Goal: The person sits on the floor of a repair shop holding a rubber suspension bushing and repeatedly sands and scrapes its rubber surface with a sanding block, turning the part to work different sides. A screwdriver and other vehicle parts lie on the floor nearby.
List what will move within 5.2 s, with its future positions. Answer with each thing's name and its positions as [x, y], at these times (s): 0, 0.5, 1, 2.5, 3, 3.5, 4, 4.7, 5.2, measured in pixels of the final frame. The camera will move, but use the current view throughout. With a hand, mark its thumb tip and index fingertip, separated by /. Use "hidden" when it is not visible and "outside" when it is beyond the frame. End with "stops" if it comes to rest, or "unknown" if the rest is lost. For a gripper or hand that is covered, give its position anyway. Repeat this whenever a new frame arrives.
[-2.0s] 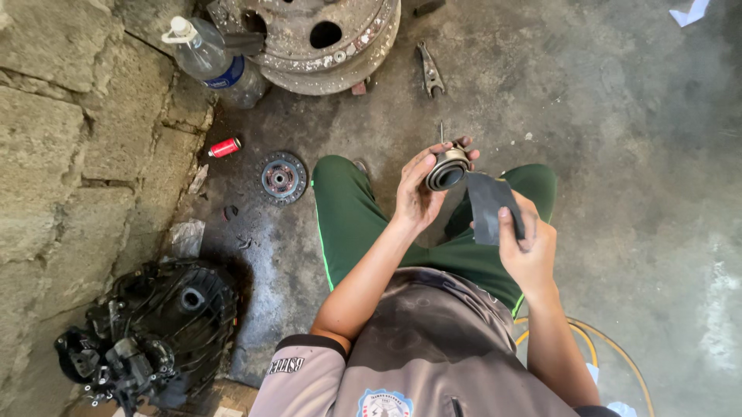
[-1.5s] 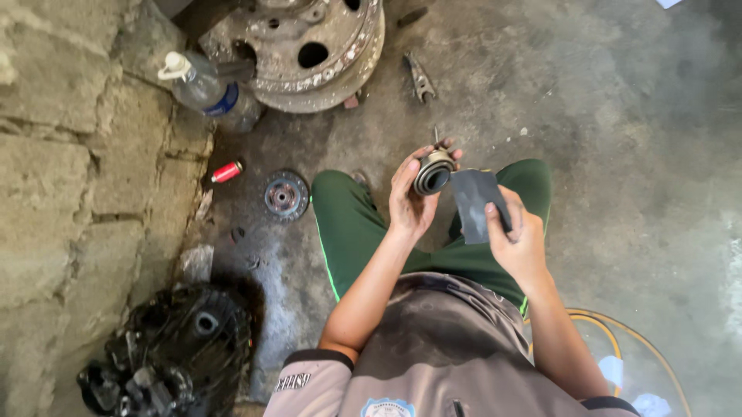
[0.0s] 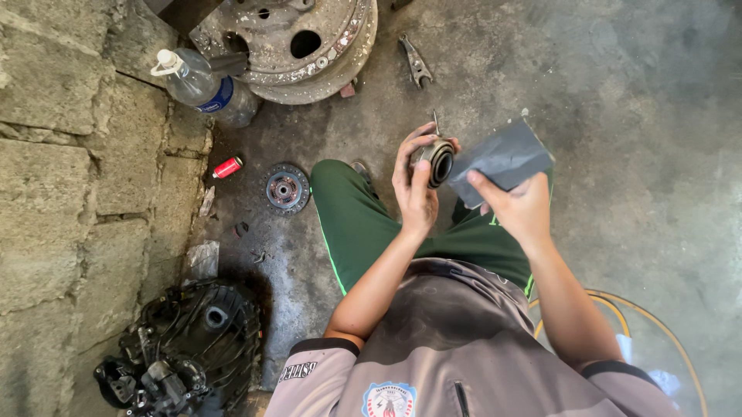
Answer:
round metal bearing-like bushing: [434, 162] [432, 156] [435, 161] [450, 184] [449, 173] [440, 165] [437, 181] [430, 186] [428, 189]
gray sandpaper with yellow backing: [501, 162] [498, 144] [501, 159] [557, 199] [513, 198] [489, 178] [478, 185] [472, 202] [470, 210]
left hand: [426, 161]/[432, 140] [421, 158]/[425, 130] [430, 160]/[437, 133] [429, 159]/[463, 158] [434, 151]/[456, 145] [441, 161]/[443, 139] [459, 192]/[447, 164] [447, 201]/[444, 172] [443, 195]/[443, 175]
right hand: [475, 173]/[481, 169] [475, 164]/[481, 147] [500, 164]/[526, 105] [566, 191]/[588, 143] [527, 188]/[524, 167] [488, 185]/[500, 131] [473, 180]/[487, 132] [476, 205]/[474, 197] [460, 213]/[460, 203]

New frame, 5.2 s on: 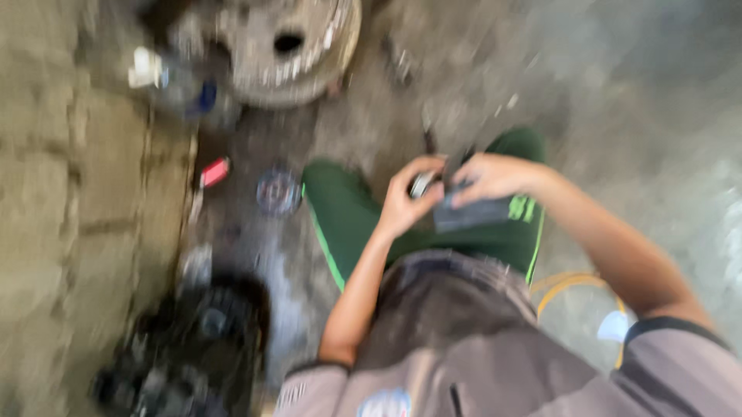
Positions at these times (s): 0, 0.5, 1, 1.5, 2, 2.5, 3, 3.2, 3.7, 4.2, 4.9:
round metal bearing-like bushing: [424, 184] [429, 183] [420, 185] [427, 181] [424, 181] [427, 178] [422, 177] [422, 175] [417, 181] [420, 187] [408, 190]
gray sandpaper with yellow backing: [467, 203] [467, 207] [453, 197] [463, 194] [439, 181] [450, 184] [445, 181] [448, 180] [447, 205] [449, 214] [470, 201]
left hand: [440, 189]/[439, 169] [429, 175]/[439, 167] [435, 171]/[433, 166] [439, 167]/[432, 167] [416, 165]/[425, 162] [414, 157]/[427, 158] [406, 155]/[422, 159] [403, 151]/[423, 156] [388, 174]/[417, 156] [392, 181]/[424, 160] [375, 179]/[414, 165]
right hand: [458, 206]/[456, 196] [458, 201]/[457, 189] [453, 198]/[449, 183] [456, 190]/[447, 178] [456, 198]/[442, 169] [445, 200]/[441, 164] [445, 197]/[437, 160] [444, 201]/[439, 150] [455, 218]/[429, 207] [462, 224]/[436, 208] [493, 209]/[466, 191]

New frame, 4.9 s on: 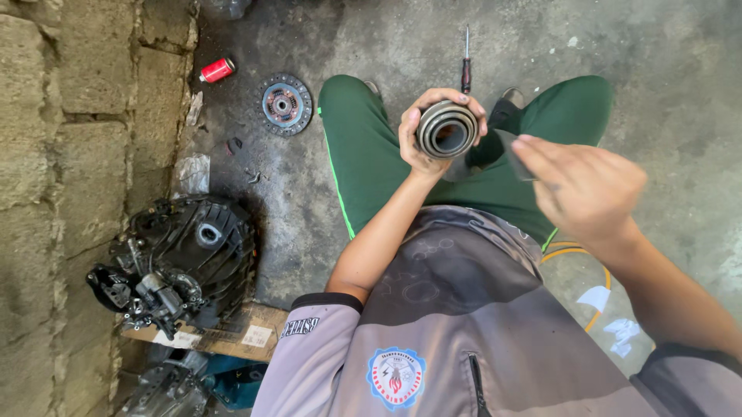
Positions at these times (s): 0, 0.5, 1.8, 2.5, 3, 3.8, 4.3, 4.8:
round metal bearing-like bushing: [446, 130] [452, 140] [458, 118] [433, 146] [464, 148] [437, 144] [440, 145] [436, 140]
gray sandpaper with yellow backing: [521, 156] [561, 167] [546, 168] [522, 135] [494, 126] [467, 119] [470, 123] [472, 126]
left hand: [411, 109]/[461, 99] [421, 108]/[472, 112] [429, 103]/[460, 86] [461, 140]/[455, 134] [491, 145]/[488, 117] [459, 132]/[461, 135] [465, 136]/[467, 142] [462, 125]/[461, 131]
right hand: [544, 171]/[521, 145] [554, 159]/[567, 143] [538, 156]/[550, 135] [537, 143]/[542, 110] [501, 171]/[510, 121] [463, 164]/[501, 118] [491, 149]/[498, 124] [506, 132]/[502, 121]

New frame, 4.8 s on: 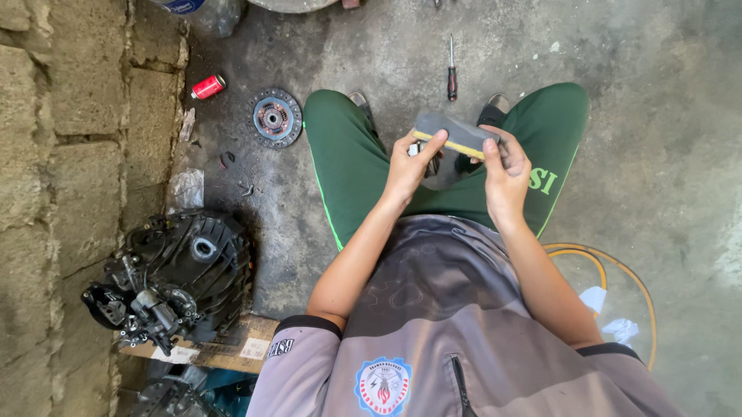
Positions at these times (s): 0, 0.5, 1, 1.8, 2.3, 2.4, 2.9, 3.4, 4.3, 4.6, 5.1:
round metal bearing-like bushing: [420, 149] [412, 145] [429, 152] [434, 144] [436, 155] [436, 157] [434, 153] [422, 129] [417, 138] [423, 142] [414, 127]
gray sandpaper with yellow backing: [454, 136] [470, 139] [483, 130] [491, 138] [475, 159] [461, 148] [451, 145] [466, 139] [441, 174] [440, 175] [427, 163]
left hand: [444, 135]/[444, 141] [442, 146]/[422, 126] [457, 143]/[446, 131] [404, 116]/[450, 121] [416, 125]/[453, 129] [413, 122]/[442, 128] [411, 118]/[442, 128] [400, 110]/[429, 99] [385, 125]/[420, 113] [394, 136]/[429, 121] [379, 124]/[414, 105]
right hand: [487, 140]/[483, 130] [509, 136]/[502, 138] [487, 133]/[514, 112] [486, 140]/[492, 131] [477, 169]/[476, 152] [473, 164]/[468, 147] [469, 163]/[456, 143] [471, 150]/[466, 129] [443, 186]/[438, 169] [449, 184]/[434, 169] [444, 175]/[425, 159]

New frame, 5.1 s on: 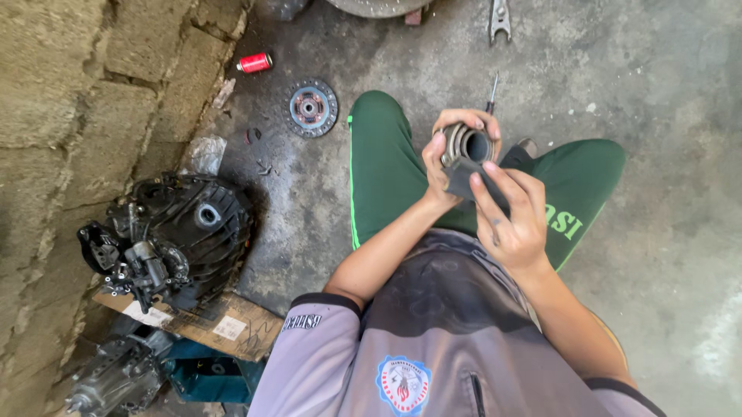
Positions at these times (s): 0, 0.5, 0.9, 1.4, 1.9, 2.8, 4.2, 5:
round metal bearing-like bushing: [467, 146] [474, 145] [480, 137] [481, 127] [475, 120] [462, 125] [473, 131] [489, 118]
gray sandpaper with yellow backing: [472, 183] [481, 191] [489, 180] [496, 163] [485, 165] [474, 171] [482, 181] [481, 158]
left hand: [435, 134]/[473, 125] [442, 137]/[479, 121] [452, 128]/[487, 112] [456, 120]/[487, 105] [444, 114]/[481, 95] [433, 125]/[469, 100] [444, 108]/[490, 107] [459, 101]/[495, 95]
right hand: [483, 199]/[474, 178] [496, 201]/[486, 184] [502, 193]/[491, 173] [505, 179]/[500, 157] [503, 180]/[492, 157] [488, 185]/[479, 160] [499, 195]/[484, 173] [497, 187]/[492, 157]

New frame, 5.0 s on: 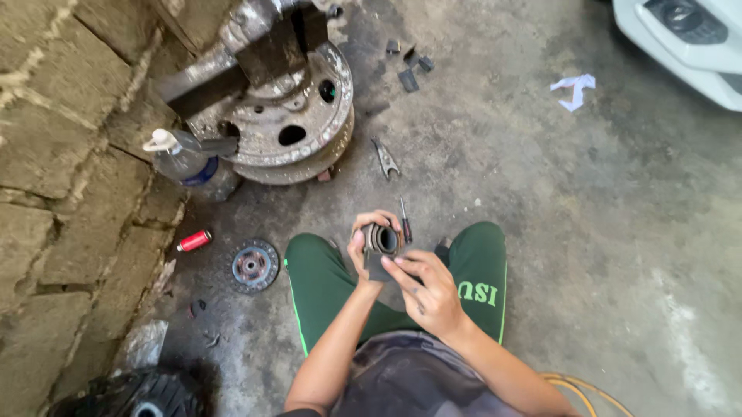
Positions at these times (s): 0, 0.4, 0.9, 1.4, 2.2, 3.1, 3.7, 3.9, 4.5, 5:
round metal bearing-like bushing: [381, 239] [362, 235] [372, 244] [373, 249] [349, 260] [370, 266] [352, 262] [357, 256] [365, 251] [359, 246]
gray sandpaper with yellow backing: [383, 268] [403, 271] [390, 280] [396, 279] [369, 286] [378, 284] [373, 287] [375, 283] [372, 275] [378, 276]
left hand: [356, 233]/[380, 223] [337, 225]/[362, 215] [347, 240]/[372, 226] [355, 250]/[377, 233] [329, 271]/[344, 243] [345, 267]/[363, 249] [333, 261]/[355, 247] [334, 254]/[357, 242] [334, 240]/[359, 231] [340, 237]/[361, 231]
right hand: [406, 286]/[387, 264] [417, 278]/[405, 262] [411, 284]/[392, 271] [413, 283]/[395, 271] [390, 301]/[369, 280] [405, 299]/[381, 281] [394, 300]/[375, 281] [395, 298]/[377, 278] [394, 294]/[378, 269] [399, 296]/[385, 268]

